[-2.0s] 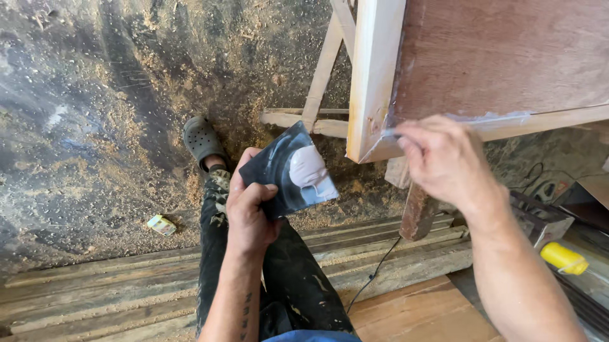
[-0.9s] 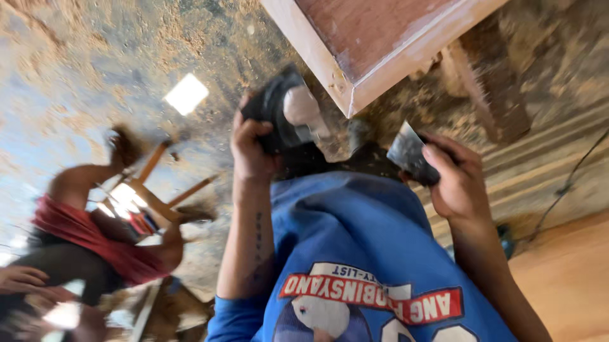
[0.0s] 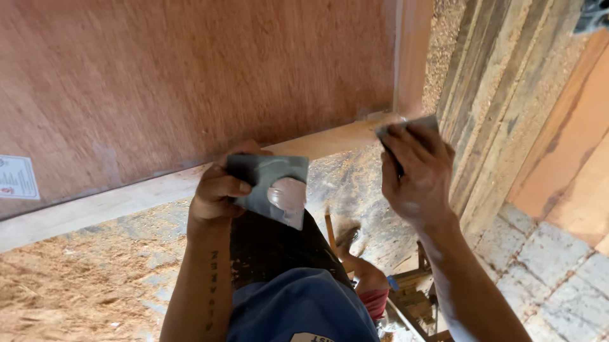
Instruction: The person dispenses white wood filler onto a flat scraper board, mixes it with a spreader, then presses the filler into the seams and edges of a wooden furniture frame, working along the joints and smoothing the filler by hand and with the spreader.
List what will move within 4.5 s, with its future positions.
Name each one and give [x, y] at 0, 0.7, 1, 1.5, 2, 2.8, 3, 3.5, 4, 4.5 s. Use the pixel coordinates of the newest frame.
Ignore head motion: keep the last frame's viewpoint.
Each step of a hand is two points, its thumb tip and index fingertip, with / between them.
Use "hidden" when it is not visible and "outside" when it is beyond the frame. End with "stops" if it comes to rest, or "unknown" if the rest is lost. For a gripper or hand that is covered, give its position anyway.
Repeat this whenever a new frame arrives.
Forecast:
large dark scraper board with filler blob: [269, 187] [267, 184] [266, 187] [257, 192] [253, 192] [258, 172] [285, 161] [315, 175] [283, 137] [288, 139]
small gray metal spreader: [407, 138] [413, 136] [383, 125] [362, 125] [396, 158] [382, 183] [369, 202] [380, 206] [389, 144] [401, 144]
left hand: [243, 187]/[265, 159] [237, 184]/[253, 162] [237, 187]/[256, 167] [229, 188]/[251, 167] [224, 186]/[241, 170] [229, 175]/[252, 145] [257, 173]/[271, 140] [295, 184]/[309, 146] [250, 148]/[265, 123] [256, 149]/[269, 122]
right hand: [383, 147]/[381, 127] [405, 139]/[406, 120] [375, 138]/[379, 124] [362, 143]/[364, 128] [379, 164]/[385, 146] [372, 187]/[375, 159] [349, 233]/[351, 206] [351, 241]/[352, 216] [359, 165]/[365, 147] [370, 160]/[376, 143]

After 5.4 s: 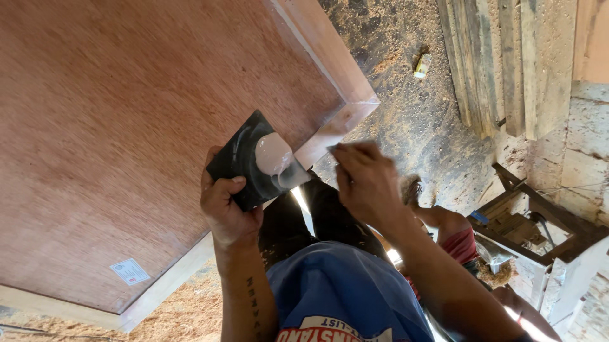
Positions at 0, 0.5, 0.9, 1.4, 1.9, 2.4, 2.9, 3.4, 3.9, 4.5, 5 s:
large dark scraper board with filler blob: [257, 161] [243, 167] [255, 168] [424, 98] outside hidden hidden hidden hidden outside outside
small gray metal spreader: [341, 154] [381, 131] [344, 176] [512, 108] outside hidden hidden hidden hidden hidden hidden
left hand: [234, 183]/[232, 155] [221, 188]/[218, 158] [234, 189]/[227, 149] [404, 119]/[402, 81] outside unknown
right hand: [339, 166]/[334, 150] [366, 145]/[361, 128] [353, 188]/[344, 167] [501, 145]/[490, 114] outside unknown

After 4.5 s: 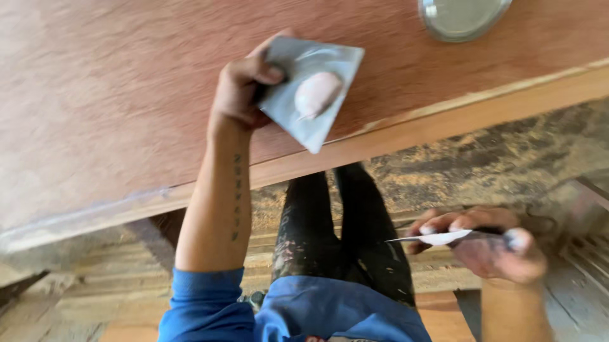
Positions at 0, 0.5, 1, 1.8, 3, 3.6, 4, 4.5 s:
large dark scraper board with filler blob: [307, 88] [274, 95] [218, 105] [199, 107] [168, 105] [140, 184] [160, 129] [147, 119]
small gray metal spreader: [452, 237] [348, 224] [208, 211] [242, 188] [163, 206] [156, 211] [199, 222] [250, 181]
left hand: [270, 73]/[300, 37] [234, 90]/[255, 68] [191, 81]/[192, 86] [176, 85]/[176, 85] [144, 96]/[158, 64] [126, 180]/[128, 161] [141, 124]/[141, 109] [134, 120]/[126, 98]
right hand: [528, 237]/[457, 228] [359, 231]/[344, 216] [199, 226]/[197, 208] [234, 203]/[227, 186] [162, 218]/[167, 202] [153, 225]/[149, 211] [194, 233]/[194, 221] [234, 195]/[233, 187]

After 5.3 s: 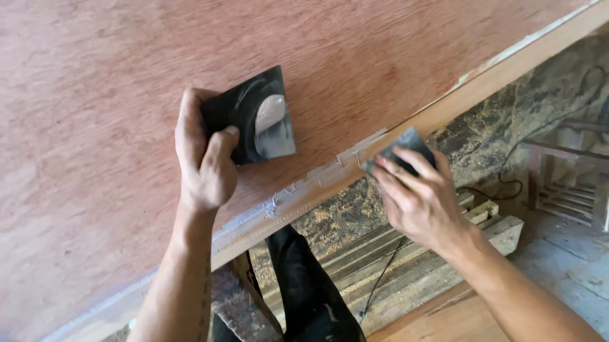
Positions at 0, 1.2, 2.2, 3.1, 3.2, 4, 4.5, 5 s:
large dark scraper board with filler blob: [250, 119] [256, 131] [239, 114] [232, 106] [235, 107] [247, 106] [250, 108] [263, 108]
small gray metal spreader: [400, 155] [328, 185] [417, 141] [410, 120] [377, 156] [381, 160] [363, 148] [272, 226]
left hand: [227, 130]/[224, 114] [234, 140]/[234, 117] [212, 138]/[207, 114] [206, 125]/[200, 107] [210, 128]/[204, 110] [226, 124]/[217, 107] [229, 118]/[221, 91] [231, 105]/[221, 76]
right hand: [375, 176]/[370, 165] [329, 195]/[331, 183] [400, 165]/[394, 147] [418, 133]/[415, 121] [380, 173]/[380, 159] [373, 183]/[366, 165] [370, 161]/[368, 147] [278, 252]/[269, 232]

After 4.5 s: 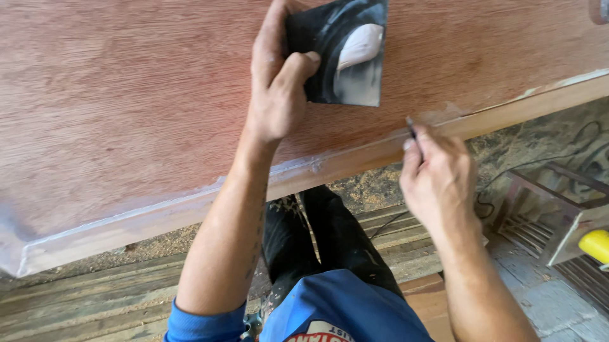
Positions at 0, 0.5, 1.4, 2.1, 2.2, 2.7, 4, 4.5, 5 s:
large dark scraper board with filler blob: [338, 52] [345, 58] [491, 155] [595, 166] [586, 164] [502, 164] [434, 17] [457, 35] [493, 36]
small gray metal spreader: [412, 130] [310, 180] [505, 204] [598, 182] [584, 184] [509, 198] [479, 127] [514, 115] [532, 122]
left hand: [311, 57]/[316, 23] [313, 43]/[314, 8] [466, 158]/[469, 134] [580, 181]/[582, 156] [573, 185]/[577, 161] [481, 185]/[492, 159] [401, 37]/[397, 17] [430, 53]/[430, 26] [465, 50]/[469, 25]
right hand: [416, 144]/[416, 131] [310, 206]/[305, 186] [491, 218]/[481, 200] [605, 193]/[605, 175] [595, 196]/[592, 178] [528, 205]/[517, 189] [451, 149]/[452, 134] [478, 138]/[478, 127] [491, 143]/[495, 131]

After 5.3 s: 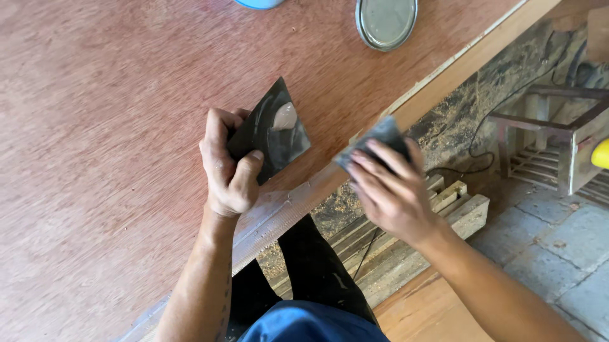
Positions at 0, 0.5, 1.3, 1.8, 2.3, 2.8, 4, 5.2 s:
large dark scraper board with filler blob: [270, 133] [272, 134] [269, 136] [268, 134] [260, 139] [138, 270] [435, 249] [387, 247]
small gray metal spreader: [373, 147] [354, 159] [353, 171] [353, 163] [318, 182] [270, 174] [332, 123] [247, 139]
left hand: [253, 156]/[240, 135] [255, 153]/[243, 130] [254, 146]/[245, 121] [255, 146]/[242, 126] [253, 139]/[237, 112] [142, 314]/[118, 294] [441, 267]/[413, 255] [395, 268]/[353, 258]
right hand: [355, 190]/[352, 176] [354, 169]/[354, 158] [330, 196]/[327, 183] [339, 196]/[333, 181] [319, 198]/[317, 185] [292, 212]/[271, 207] [335, 116]/[323, 122] [281, 143]/[268, 161]

